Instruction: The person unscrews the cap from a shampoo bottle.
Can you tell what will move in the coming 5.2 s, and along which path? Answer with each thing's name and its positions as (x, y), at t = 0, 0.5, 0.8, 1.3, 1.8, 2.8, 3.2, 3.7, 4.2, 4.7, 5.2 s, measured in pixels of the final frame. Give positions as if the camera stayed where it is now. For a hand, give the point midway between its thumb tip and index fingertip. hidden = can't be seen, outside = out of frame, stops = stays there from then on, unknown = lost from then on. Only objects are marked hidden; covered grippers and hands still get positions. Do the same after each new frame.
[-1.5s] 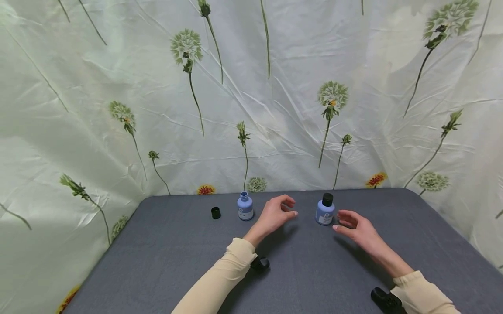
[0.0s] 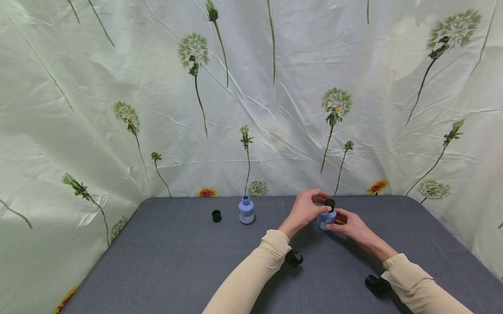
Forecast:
small blue shampoo bottle: (327, 220) (327, 219) (326, 220) (322, 220) (315, 219) (297, 219) (289, 221) (283, 227) (281, 236) (284, 246) (282, 252)
black bottle cap: (330, 205) (330, 205) (329, 205) (325, 204) (319, 202) (296, 202) (289, 204) (282, 209) (279, 218) (282, 228) (279, 233)
left hand: (330, 204) (332, 206) (331, 207) (328, 206) (321, 203) (296, 202) (289, 204) (282, 209) (279, 219) (282, 229) (280, 231)
right hand: (325, 219) (325, 220) (324, 221) (320, 219) (314, 218) (293, 217) (286, 220) (278, 225) (276, 234) (278, 244) (277, 250)

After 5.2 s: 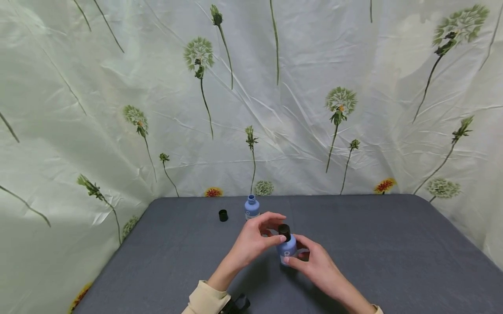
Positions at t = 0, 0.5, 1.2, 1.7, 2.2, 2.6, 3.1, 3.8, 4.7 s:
small blue shampoo bottle: (287, 250) (288, 250) (289, 247) (292, 245) (292, 245) (295, 244) stops
left hand: (285, 230) (291, 235) (287, 231) (285, 235) (284, 233) (284, 235) (281, 234) (282, 242) (285, 239)

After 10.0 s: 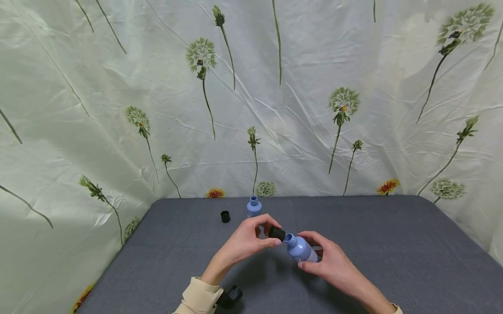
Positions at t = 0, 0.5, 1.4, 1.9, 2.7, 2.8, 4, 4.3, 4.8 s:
small blue shampoo bottle: (301, 249) (302, 249) (304, 247) (306, 249) (309, 244) (311, 242) (329, 223) (333, 220) (336, 215)
black bottle cap: (277, 234) (276, 234) (274, 237) (273, 240) (276, 238) (276, 239) (291, 227) (293, 226) (301, 219)
left hand: (280, 237) (278, 238) (279, 238) (277, 246) (278, 243) (278, 242) (294, 231) (296, 229) (302, 223)
right hand: (295, 250) (296, 251) (297, 249) (300, 251) (303, 245) (304, 243) (326, 220) (332, 218) (334, 213)

